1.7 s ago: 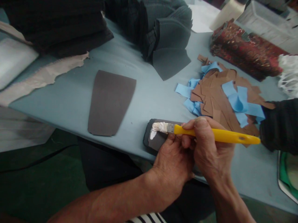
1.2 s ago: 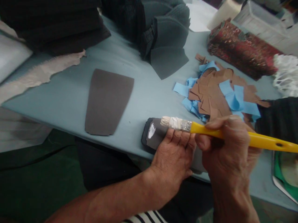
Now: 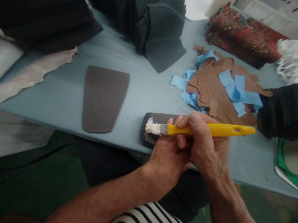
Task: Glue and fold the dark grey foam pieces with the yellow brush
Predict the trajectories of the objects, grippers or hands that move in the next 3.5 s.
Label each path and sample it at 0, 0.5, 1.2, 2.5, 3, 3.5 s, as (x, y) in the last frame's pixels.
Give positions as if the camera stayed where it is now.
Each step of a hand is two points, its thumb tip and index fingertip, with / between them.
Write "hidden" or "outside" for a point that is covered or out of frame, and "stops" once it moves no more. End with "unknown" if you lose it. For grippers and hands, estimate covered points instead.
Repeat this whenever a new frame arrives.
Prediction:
yellow glue brush: (200, 129) (204, 135) outside hidden (243, 161) (203, 139)
left hand: (191, 149)/(191, 130) (195, 153)/(197, 127) (187, 151)/(192, 124) (186, 161)/(191, 126) (196, 150)/(193, 127) (196, 147)/(197, 125)
right hand: (188, 111)/(179, 130) (201, 112)/(185, 132) outside/(285, 150) unknown

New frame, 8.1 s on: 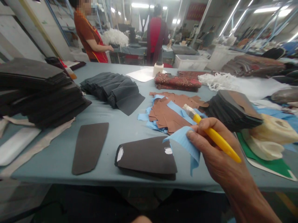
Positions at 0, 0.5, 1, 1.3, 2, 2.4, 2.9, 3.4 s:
yellow glue brush: (210, 132) (228, 139) (224, 139) (212, 151) (201, 165) (177, 167) (145, 163) (132, 154)
light blue fabric strip: (189, 141) (200, 146) (195, 148) (192, 175) (175, 181) (158, 171) (134, 176) (126, 169)
right hand: (185, 130)/(198, 135) (196, 135)/(212, 141) (194, 138)/(212, 140) (180, 152)/(195, 157) (176, 168)/(187, 173) (155, 168)/(164, 171) (130, 166)/(135, 168) (121, 157)/(127, 157)

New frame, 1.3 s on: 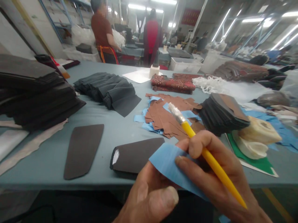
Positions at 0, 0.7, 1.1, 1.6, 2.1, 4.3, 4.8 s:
yellow glue brush: (205, 153) (194, 166) (173, 169) (141, 166) (128, 157) (133, 153) (137, 151)
light blue fabric strip: (186, 177) (170, 182) (154, 173) (130, 178) (122, 172) (127, 168) (131, 166)
left hand: (175, 189)/(179, 158) (161, 170)/(161, 185) (163, 175)/(165, 180) (141, 179)/(144, 194) (132, 176)/(136, 192) unknown
right hand: (175, 155)/(189, 159) (171, 170)/(182, 175) (151, 170)/(160, 173) (125, 169)/(131, 171) (117, 160)/(122, 160) (120, 159)/(131, 154) (125, 157)/(135, 153)

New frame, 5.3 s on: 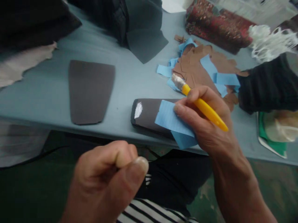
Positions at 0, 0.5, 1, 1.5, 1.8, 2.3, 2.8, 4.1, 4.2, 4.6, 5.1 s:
yellow glue brush: (199, 103) (201, 105) (188, 95) (172, 96) (166, 97) (159, 96) stops
light blue fabric strip: (179, 123) (178, 126) (169, 115) (157, 112) (154, 114) stops
left hand: (142, 151)/(117, 187) (150, 145)/(143, 166) (151, 140)/(155, 131) (147, 137)/(152, 132) (148, 137)/(152, 133) (142, 140)/(147, 133) (142, 140)/(147, 132) (141, 139)/(146, 132) stops
right hand: (168, 108)/(185, 105) (171, 107)/(186, 107) (163, 101)/(175, 101) (151, 102)/(159, 102) (146, 103)/(153, 102) (142, 105)/(150, 103) stops

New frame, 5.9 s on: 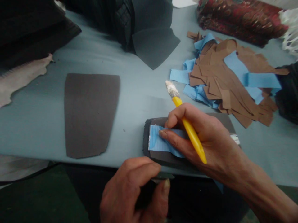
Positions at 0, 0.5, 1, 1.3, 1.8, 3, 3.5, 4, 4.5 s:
yellow glue brush: (186, 122) (186, 122) (185, 122) (185, 122) (184, 123) (183, 122) (183, 121) (182, 120) (182, 118)
light blue fabric strip: (179, 146) (179, 145) (179, 144) (179, 145) (177, 143) stops
left hand: (152, 174)/(156, 167) (148, 143)/(142, 133) (144, 142)/(141, 130) (145, 141)/(141, 129) (148, 128)/(141, 114) (129, 121)/(126, 108) (147, 135)/(143, 120) (147, 131)/(142, 117) (149, 155)/(153, 139)
right hand: (165, 131)/(170, 132) (165, 132)/(170, 130) (164, 131)/(169, 130) (163, 131)/(169, 130) (161, 130)/(168, 129) (163, 131)/(169, 128) (161, 131)/(168, 127) (162, 130)/(167, 126) (168, 128)/(167, 124)

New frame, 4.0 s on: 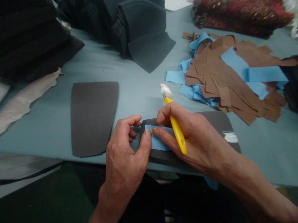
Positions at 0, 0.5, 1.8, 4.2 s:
yellow glue brush: (174, 120) (173, 118) (166, 118) (258, 114)
light blue fabric strip: (170, 140) (169, 142) (154, 137) (185, 134)
left hand: (143, 131)/(139, 118) (144, 154)/(147, 138) (141, 150)/(151, 143) (143, 149)/(137, 141)
right hand: (156, 130)/(161, 126) (162, 128)/(160, 125) (158, 138)/(151, 124) (228, 126)/(237, 119)

